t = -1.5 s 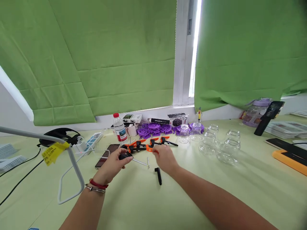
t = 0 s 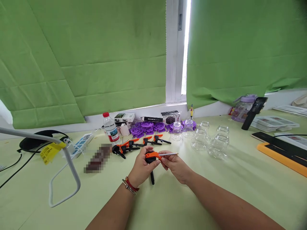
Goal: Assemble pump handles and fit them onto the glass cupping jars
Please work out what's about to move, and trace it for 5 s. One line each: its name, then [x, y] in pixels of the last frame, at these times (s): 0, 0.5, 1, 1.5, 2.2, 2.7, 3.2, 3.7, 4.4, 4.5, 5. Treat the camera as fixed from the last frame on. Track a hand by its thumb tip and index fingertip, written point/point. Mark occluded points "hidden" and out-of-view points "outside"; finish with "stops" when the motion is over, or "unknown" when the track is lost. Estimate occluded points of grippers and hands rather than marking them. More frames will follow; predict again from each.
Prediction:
black pump head with metal rod: [150, 158] [151, 160] [130, 149] [135, 151] [141, 153] [154, 161] [153, 161] [151, 159] [138, 149] stops
orange pump lever: [154, 155] [155, 154] [132, 142] [137, 144] [144, 147] [158, 156] [151, 157] [151, 154] [134, 150] stops
thin silver plunger pin: [141, 162] [141, 162] [141, 162] [145, 155] [151, 143] [154, 147] hidden hidden [142, 135] stops
black plastic handle grip: [152, 177] [152, 177] [152, 177] [152, 177] [152, 177] [152, 177] [152, 177] [152, 177] [155, 174] [152, 165] [149, 156]
left hand: [159, 160]/[154, 149] [148, 150]/[156, 150] [128, 143]/[128, 137] unknown
right hand: [161, 157]/[158, 155] [161, 157]/[158, 154] [148, 162]/[145, 160] [137, 171]/[137, 171] [158, 141]/[153, 141] [154, 142]/[153, 140] [152, 153]/[149, 154] [152, 154]/[147, 160] [153, 171]/[155, 168] [154, 167]/[155, 167] [151, 159]/[150, 158]

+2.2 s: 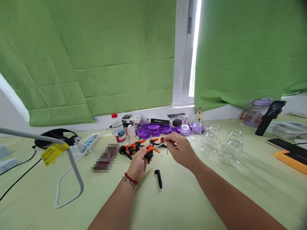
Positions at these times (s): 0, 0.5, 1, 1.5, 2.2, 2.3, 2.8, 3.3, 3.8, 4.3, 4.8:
black pump head with metal rod: [149, 155] [162, 164] [162, 164] [159, 161] [145, 150] [146, 151] [145, 150] [144, 150] [143, 150] [141, 149] [144, 146]
orange pump lever: [152, 148] [167, 158] [159, 159] [160, 156] [141, 151] [142, 151] [141, 150] [139, 152] [139, 151] hidden hidden
thin silver plunger pin: [160, 145] [163, 149] hidden hidden [150, 136] [151, 137] [151, 137] [149, 135] [149, 134] [149, 137] hidden
black plastic handle grip: [159, 178] [159, 178] [159, 178] [159, 178] [162, 177] [159, 168] [156, 159] [155, 157] [155, 158] [154, 161] [151, 155]
left hand: [147, 147]/[151, 145] [161, 154]/[167, 153] [159, 153]/[164, 156] [157, 152]/[161, 151] [141, 148]/[143, 145] [142, 148]/[144, 145] [142, 147]/[144, 145] [140, 148]/[142, 145] [140, 148]/[142, 144] [138, 148]/[138, 145] [141, 145]/[143, 141]
right hand: [167, 143]/[162, 143] [163, 144]/[162, 142] [161, 155]/[157, 156] [161, 156]/[156, 162] [160, 174]/[162, 171] [161, 170]/[162, 169] [158, 161]/[158, 161] [157, 160]/[158, 160] [156, 160]/[156, 161] [152, 165]/[153, 161] [151, 160]/[152, 160]

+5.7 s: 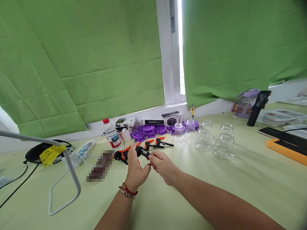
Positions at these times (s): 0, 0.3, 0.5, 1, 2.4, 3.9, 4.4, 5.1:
black pump head with metal rod: [139, 150] [143, 152] [145, 153] [146, 153] [150, 158] [140, 154] [140, 154] [142, 156]
black plastic handle grip: [146, 155] [151, 157] [153, 158] [154, 160] [154, 173] [145, 162] stops
left hand: [148, 163]/[140, 145] [155, 165]/[143, 145] [157, 164]/[143, 146] [158, 167]/[146, 146] [163, 182]/[153, 146] [151, 164]/[139, 143] [154, 163]/[141, 143] [156, 169]/[145, 145]
right hand: [149, 159]/[150, 160] [154, 157]/[156, 161] [153, 149]/[153, 159] [153, 150]/[152, 160] unknown

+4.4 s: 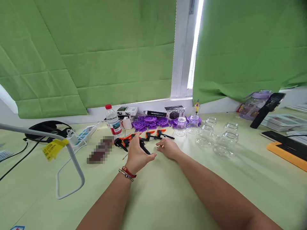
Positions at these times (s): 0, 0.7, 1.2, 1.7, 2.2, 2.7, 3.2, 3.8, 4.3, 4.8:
black pump head with metal rod: [141, 143] [144, 144] [145, 146] stops
black plastic handle grip: [146, 151] [147, 153] [148, 155] stops
left hand: [155, 153]/[143, 132] [156, 158]/[147, 134] [156, 162]/[150, 136] [157, 164]/[151, 138] [157, 164]/[150, 138] [157, 164]/[150, 138] [158, 166]/[152, 140] [157, 165]/[152, 141] [155, 161]/[148, 139] [156, 164]/[150, 141]
right hand: [158, 149]/[156, 146] [156, 145]/[155, 147] [153, 152]/[148, 155] [153, 154]/[146, 156] [151, 153]/[146, 155] [151, 153]/[146, 156] [150, 153]/[148, 157] [151, 153]/[147, 156] [153, 151]/[148, 153] [153, 154]/[147, 157]

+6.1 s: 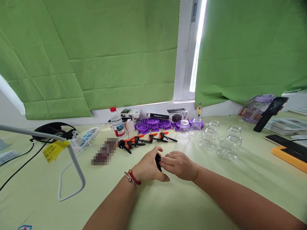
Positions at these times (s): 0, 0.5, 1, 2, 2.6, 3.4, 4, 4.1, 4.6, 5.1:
black pump head with metal rod: [158, 158] [159, 158] [156, 156] [154, 154] [154, 154] [154, 154] [157, 152] [157, 151] [155, 146] [152, 152]
thin silver plunger pin: hidden hidden hidden hidden hidden hidden hidden hidden [155, 132] [152, 138]
black plastic handle grip: [159, 167] [161, 167] [158, 163] [156, 161] [155, 161] [155, 161] [158, 159] [158, 158] [165, 151] [162, 153]
left hand: [169, 182]/[164, 152] [171, 182]/[166, 153] [168, 176]/[162, 152] [165, 172]/[159, 150] [165, 172]/[159, 150] [166, 172]/[159, 150] [163, 170]/[159, 145] [164, 170]/[160, 142] [156, 145]/[154, 144] [157, 148]/[153, 152]
right hand: [165, 164]/[161, 165] [165, 164]/[160, 165] [164, 166]/[161, 162] [164, 169]/[161, 167] [164, 169]/[159, 163] [165, 169]/[161, 167] [158, 161]/[161, 171] [157, 162]/[162, 170] [168, 152]/[169, 156] [166, 155]/[167, 158]

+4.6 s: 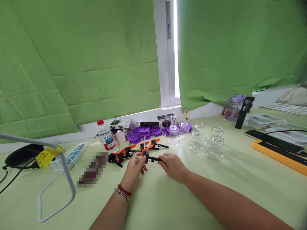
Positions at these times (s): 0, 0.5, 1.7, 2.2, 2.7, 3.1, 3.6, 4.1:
black pump head with metal rod: [146, 157] [143, 163] [140, 170] [142, 171] [142, 171] [142, 171] [141, 172] [141, 168]
orange pump lever: [148, 148] [146, 153] [142, 163] [142, 164] [142, 164] [142, 164] [143, 163] [143, 156]
thin silver plunger pin: [145, 142] [142, 148] [137, 160] [138, 161] [138, 161] [138, 161] [138, 162] [137, 156]
black plastic handle grip: [156, 160] [154, 163] [153, 170] [154, 169] [154, 169] [154, 169] [153, 167] [153, 163]
clear glass cupping jar: [215, 148] [215, 148] [215, 148] [215, 148] [215, 148] [215, 148] [214, 148] [184, 150]
left hand: [145, 155]/[144, 155] [148, 159]/[144, 163] [136, 159]/[137, 163] [138, 175]/[138, 168] [140, 174]/[138, 164] [138, 177]/[137, 162] [145, 177]/[144, 164] [143, 173]/[142, 161]
right hand: [159, 161]/[161, 165] [158, 165]/[159, 168] [157, 176]/[160, 157] [170, 178]/[172, 160] [170, 176]/[172, 159] [184, 154]/[184, 148] [206, 152]/[220, 145] [187, 161]/[186, 144]

